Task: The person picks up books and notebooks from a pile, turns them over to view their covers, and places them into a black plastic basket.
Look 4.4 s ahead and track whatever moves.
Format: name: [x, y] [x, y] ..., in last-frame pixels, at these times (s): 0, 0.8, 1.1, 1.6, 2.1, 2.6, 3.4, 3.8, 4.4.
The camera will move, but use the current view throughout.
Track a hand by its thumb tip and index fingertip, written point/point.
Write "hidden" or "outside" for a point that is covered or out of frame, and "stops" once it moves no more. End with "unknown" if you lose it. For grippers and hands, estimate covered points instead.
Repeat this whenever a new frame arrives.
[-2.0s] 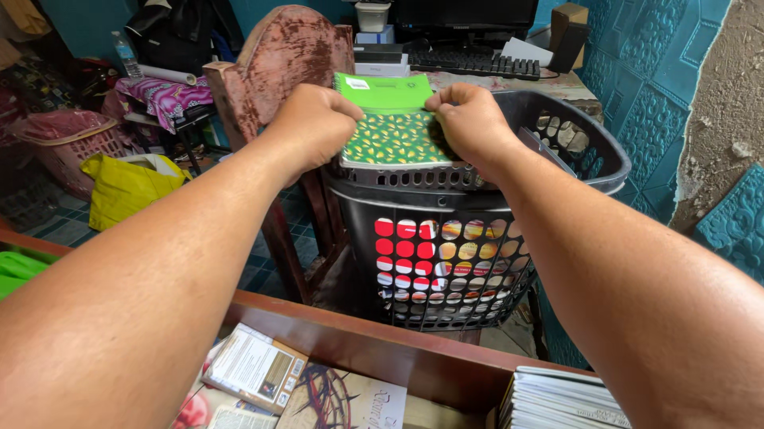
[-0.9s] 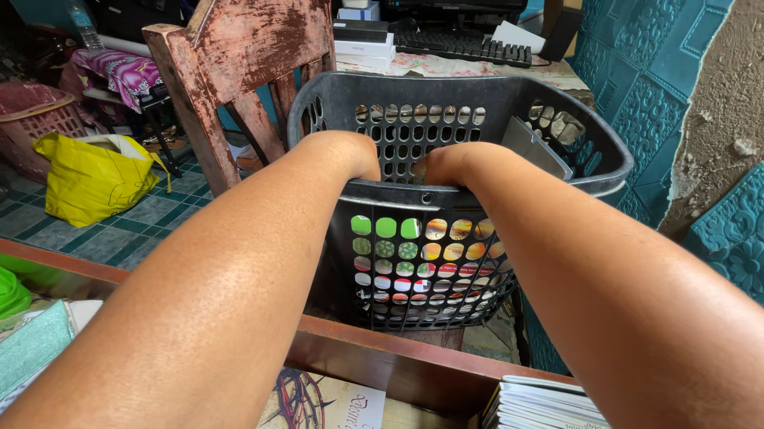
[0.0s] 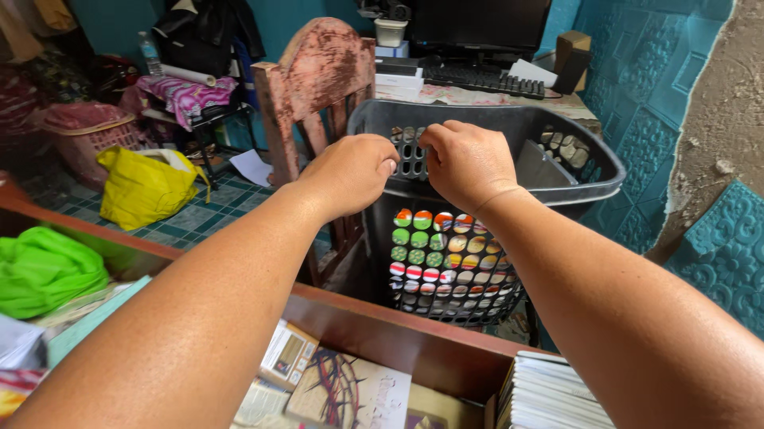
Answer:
purple spiral notebook: hidden outside outside outside outside [29, 408] [56, 365] [119, 332] [289, 164]
left hand: [389, 164]/[394, 166] [131, 331]/[146, 297] [84, 392]/[105, 356] [87, 419]/[95, 385] [76, 413]/[67, 369] [17, 370]/[26, 364] [26, 358]/[26, 345] [80, 339]/[78, 301] [247, 168]/[243, 144]
right hand: [435, 151]/[426, 149] [195, 306]/[193, 291] [147, 376]/[149, 360] outside/[122, 393] [122, 401]/[117, 386] [67, 349]/[61, 335] [112, 343]/[122, 335] [163, 306]/[171, 290] [336, 166]/[324, 127]

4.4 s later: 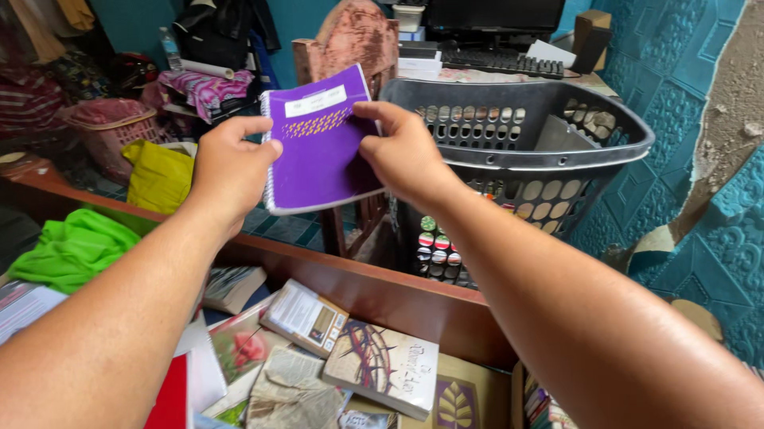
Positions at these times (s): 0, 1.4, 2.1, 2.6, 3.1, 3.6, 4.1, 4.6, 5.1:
purple spiral notebook: [323, 141] [446, 180] [440, 214] [445, 228] stops
red spiral notebook: [171, 399] [171, 399] [171, 399] [171, 399] [171, 399] [171, 399] [177, 419] [177, 408] [154, 334]
left hand: [280, 149]/[275, 126] [429, 162]/[427, 155] [425, 154]/[424, 145] [433, 110]/[423, 110] [354, 167]/[339, 137] [195, 296]/[194, 269] [137, 369]/[142, 354] [127, 374]/[130, 357] [108, 366]/[89, 349]
right hand: [365, 145]/[351, 108] [469, 174]/[475, 173] [468, 161]/[461, 158] [480, 106]/[474, 101] [393, 145]/[401, 114] [234, 286]/[242, 261] [182, 389]/[186, 358] [174, 369]/[185, 328] [159, 311]/[145, 298]

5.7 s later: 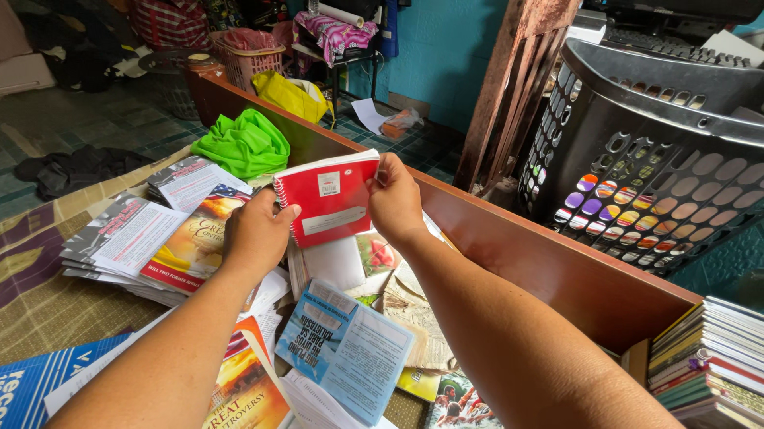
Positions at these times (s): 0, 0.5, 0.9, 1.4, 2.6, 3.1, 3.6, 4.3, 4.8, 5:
red spiral notebook: [330, 201] [331, 220] [339, 178] [496, 29] [608, 131] [601, 146] [591, 195] stops
left hand: [297, 207]/[284, 207] [302, 225]/[290, 233] [306, 187]/[304, 182] [432, 52]/[426, 33] [598, 121]/[586, 109] [592, 116]/[583, 110] [604, 88]/[602, 84] [542, 121]/[545, 111] [389, 200]/[394, 187] [351, 238]/[356, 220]
right hand: [371, 177]/[366, 172] [365, 221]/[364, 214] [383, 201]/[387, 191] [531, 48]/[536, 28] [622, 145]/[628, 142] [622, 146]/[629, 142] [663, 90]/[653, 90] [635, 98]/[625, 78] [462, 186]/[453, 161] [412, 238]/[403, 229]

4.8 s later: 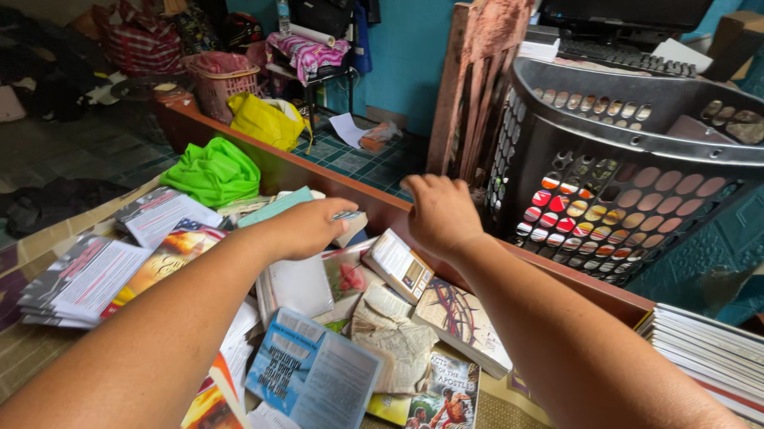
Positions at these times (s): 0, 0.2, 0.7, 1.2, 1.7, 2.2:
light blue booklet: [314, 371] [314, 371] [314, 371] [317, 378] [324, 320] [333, 304]
left hand: [345, 226]/[352, 210] [310, 264]/[317, 245] [278, 302]/[280, 288] [285, 320]/[281, 297] [273, 305]/[268, 294] [295, 306]/[288, 307]
right hand: [415, 209]/[406, 184] [371, 261]/[363, 252] [309, 343]/[310, 325] [307, 350]/[306, 319] [325, 287]/[325, 264] [339, 274]/[338, 258]

